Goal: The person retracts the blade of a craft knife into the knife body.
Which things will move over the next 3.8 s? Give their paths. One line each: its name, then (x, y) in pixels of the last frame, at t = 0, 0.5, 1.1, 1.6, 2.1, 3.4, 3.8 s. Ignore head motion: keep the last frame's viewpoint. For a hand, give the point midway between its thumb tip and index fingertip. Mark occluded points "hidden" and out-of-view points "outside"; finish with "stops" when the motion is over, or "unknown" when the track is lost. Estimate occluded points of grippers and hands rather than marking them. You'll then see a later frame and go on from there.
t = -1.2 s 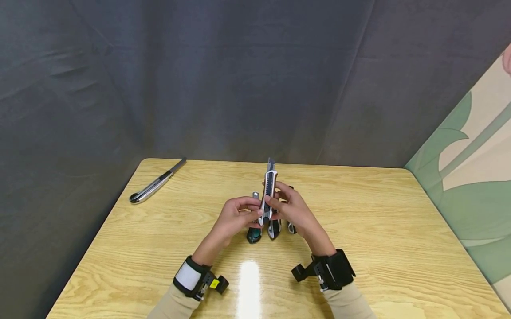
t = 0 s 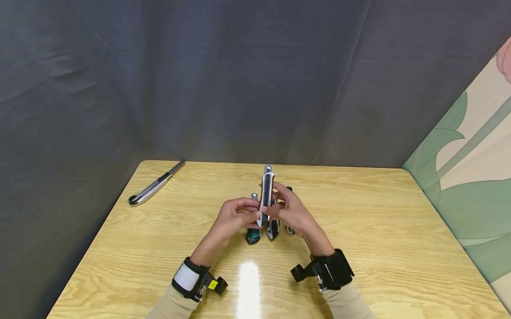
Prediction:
white and black craft knife: (266, 195) (269, 197) (302, 192) (308, 207) (309, 211) stops
left hand: (267, 210) (269, 210) (257, 204) (243, 196) (227, 191) (161, 183) (155, 183)
right hand: (267, 196) (273, 193) (308, 187) (316, 199) (316, 205) (318, 189) (316, 189)

